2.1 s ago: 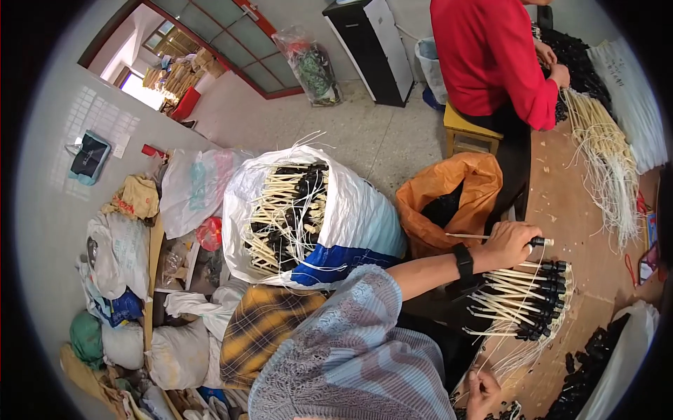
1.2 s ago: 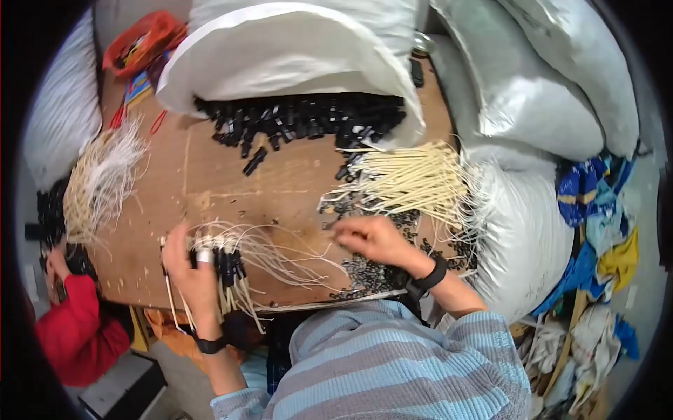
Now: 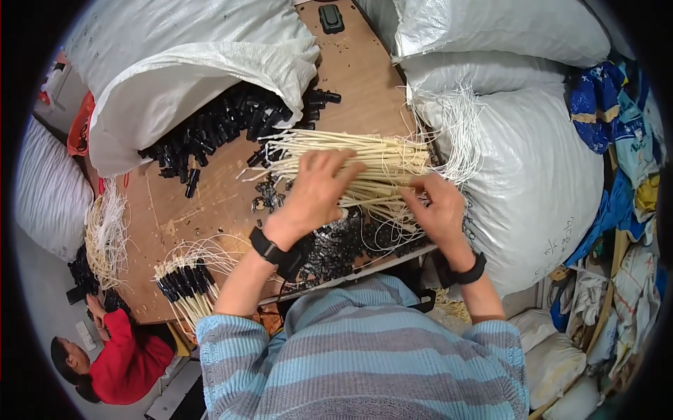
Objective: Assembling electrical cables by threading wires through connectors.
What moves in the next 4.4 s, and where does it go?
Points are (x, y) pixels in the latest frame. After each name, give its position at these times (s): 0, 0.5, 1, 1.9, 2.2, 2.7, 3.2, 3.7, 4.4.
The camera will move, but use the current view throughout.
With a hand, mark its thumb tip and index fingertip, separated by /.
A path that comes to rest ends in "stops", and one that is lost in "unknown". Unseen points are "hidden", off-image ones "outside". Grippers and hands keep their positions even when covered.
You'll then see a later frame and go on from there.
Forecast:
bundle of cream cables: (355, 168) (362, 167) (334, 161) (346, 158) stops
pile of black connectors: (219, 124) (219, 124) (219, 124) (228, 123) (221, 141) (227, 138) stops
pile of small dark clips: (331, 247) (331, 247) (331, 247) (331, 247) (331, 247) (310, 238) (315, 240) (317, 241) (295, 239)
left hand: (335, 201)/(359, 164) (316, 166)/(320, 164) (240, 176)/(235, 156) (220, 145)/(213, 128) (207, 176)/(196, 155) (245, 264)/(241, 248) (263, 285)/(262, 272) (305, 289)/(311, 277) (258, 232)/(264, 210)
right hand: (400, 195)/(411, 183) (423, 194)/(421, 185) (363, 183)/(365, 161) (238, 135)/(222, 107) (243, 159)/(223, 135) (322, 231)/(307, 198) (355, 236)/(349, 220) (366, 217)/(361, 206) (368, 196)/(364, 187)

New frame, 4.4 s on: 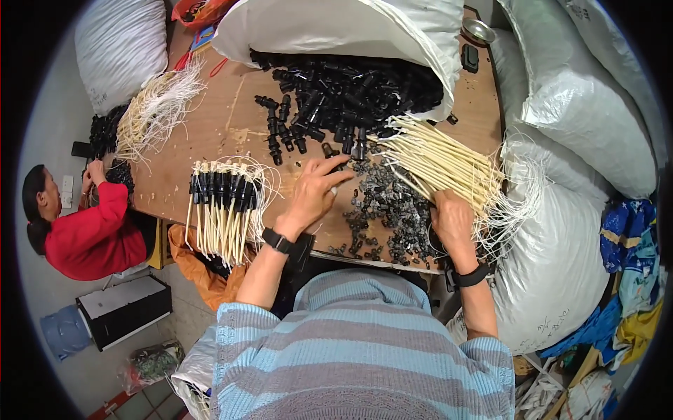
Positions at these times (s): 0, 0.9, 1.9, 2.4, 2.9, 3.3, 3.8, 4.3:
cream cable with white wires: hidden (386, 173) (372, 192) (367, 195) (379, 225) (383, 210) (338, 218) (337, 225)
black plastic connector: hidden (328, 188) (318, 195) (312, 198) (345, 208) (375, 217) (348, 212) (357, 218)
left hand: (328, 187)/(347, 171) (327, 191)/(334, 176) (324, 197)/(321, 181) (322, 201)/(318, 197) (351, 219)/(351, 208) (358, 213)/(361, 205) (352, 222)/(353, 207) (343, 227)/(356, 206)
right hand: (435, 208)/(436, 199) (411, 190)/(414, 185) (391, 212)/(388, 198) (384, 220)/(378, 206) (381, 228)/(372, 212) (401, 211)/(402, 210) (368, 228)/(369, 220) (372, 220)/(372, 216)

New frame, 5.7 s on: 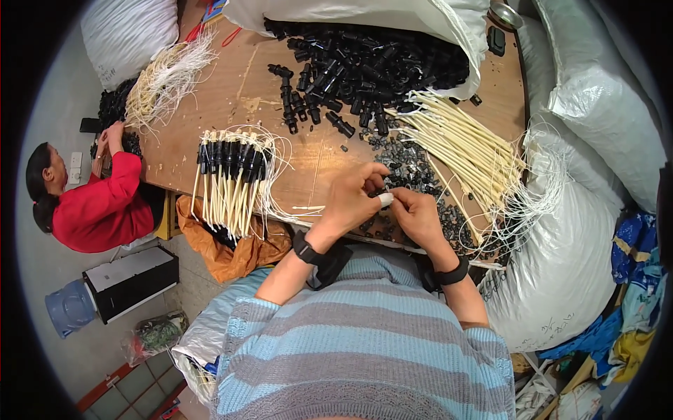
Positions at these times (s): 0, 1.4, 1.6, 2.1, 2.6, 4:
cream cable with white wires: (345, 205) (351, 182) (348, 191) (340, 175) (341, 203) hidden
left hand: (381, 192)/(386, 174) (405, 195)/(414, 185) (411, 201)/(424, 193) (382, 190)/(384, 181) (371, 204)/(388, 185) (348, 129)/(355, 117)
right hand: (390, 197)/(387, 194) (412, 186)/(408, 189) (411, 188)/(408, 187) (392, 192)/(394, 187) (404, 203)/(394, 190) (455, 173)/(463, 170)

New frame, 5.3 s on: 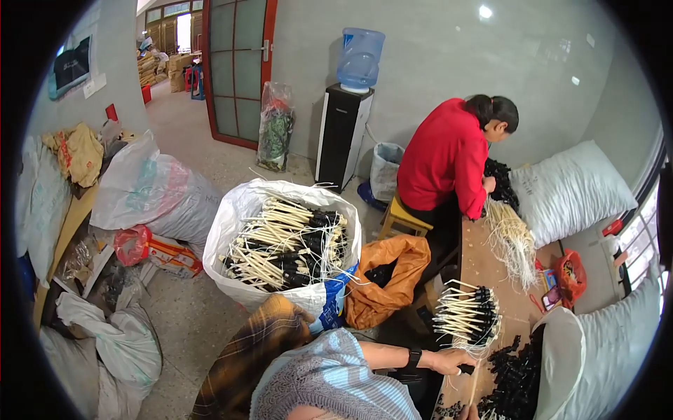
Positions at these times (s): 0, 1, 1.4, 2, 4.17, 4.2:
cream cable with white wires: (474, 386) (471, 388) (453, 396) (449, 401) (432, 404) (433, 404)
black plastic connector: (466, 369) (463, 385) (456, 398) (448, 410) outside outside
left hand: (456, 373)/(470, 371) (459, 391)/(473, 386) (447, 406)/(454, 405) (441, 406)/(452, 412) (450, 389)/(456, 393) (448, 393)/(455, 396)
right hand: (468, 405)/(467, 402) outside/(468, 417) outside outside outside outside

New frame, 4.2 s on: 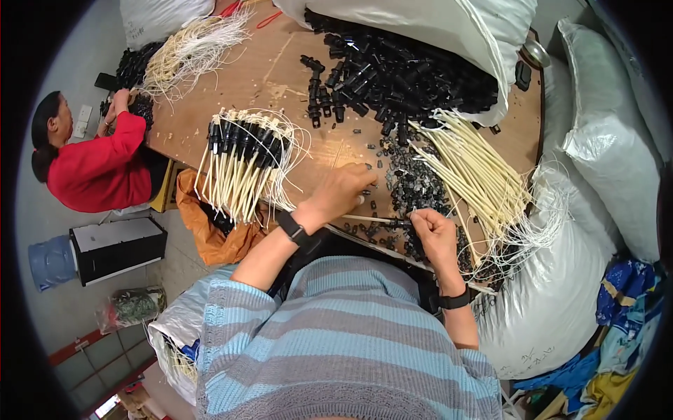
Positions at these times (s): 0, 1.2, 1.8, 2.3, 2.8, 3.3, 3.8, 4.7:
cream cable with white wires: (368, 218) (346, 199) (347, 209) (345, 213) (340, 212) (336, 212) (342, 211) (341, 209)
black plastic connector: (402, 223) (399, 207) (387, 205) (386, 207) (380, 206) (378, 204) (386, 207) hidden
left hand: (357, 191)/(367, 182) (389, 202)/(401, 191) (384, 212)/(392, 198) (383, 212)/(391, 201) (374, 212)/(384, 200) (371, 210)/(382, 197) (379, 208)/(392, 194) (383, 213)/(392, 204)
right hand: (413, 215)/(410, 219) (412, 210)/(408, 200) (402, 211)/(402, 200) (403, 209)/(402, 201) (398, 215)/(394, 203) (400, 213)/(396, 197) (400, 210)/(402, 205) (398, 214)/(403, 209)

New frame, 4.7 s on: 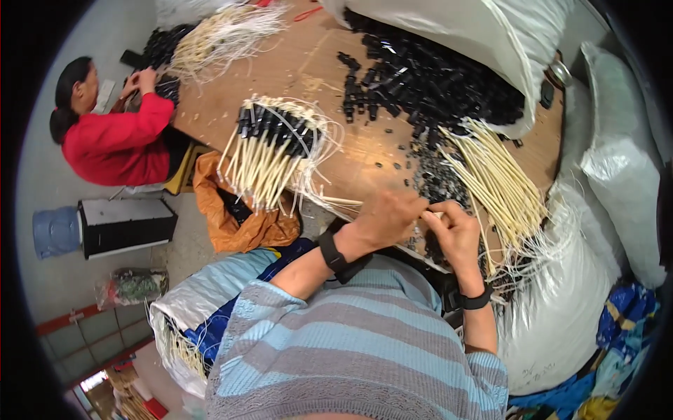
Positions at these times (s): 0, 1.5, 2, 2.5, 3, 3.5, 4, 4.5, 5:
cream cable with white wires: hidden (472, 190) (473, 169) (460, 179) (448, 220) (405, 190) (382, 197) (382, 202) (364, 214)
black plastic connector: hidden (395, 133) (418, 118) (407, 139) (412, 196) (408, 188) (400, 194) (409, 201) (411, 209)
left hand: (408, 214)/(419, 206) (382, 133)/(401, 128) (402, 138)/(410, 135) (407, 147)/(418, 135) (405, 199)/(432, 197) (407, 197)/(407, 189) (386, 202)/(403, 186) (393, 210)/(415, 195) (406, 214)/(406, 213)
right hand: (423, 216)/(428, 212) (486, 213)/(492, 213) (494, 203)/(496, 200) (483, 217)/(483, 212) (458, 234)/(461, 227) (419, 227)/(427, 219) (427, 211)/(428, 205) (421, 210)/(419, 201) (417, 219)/(413, 217)

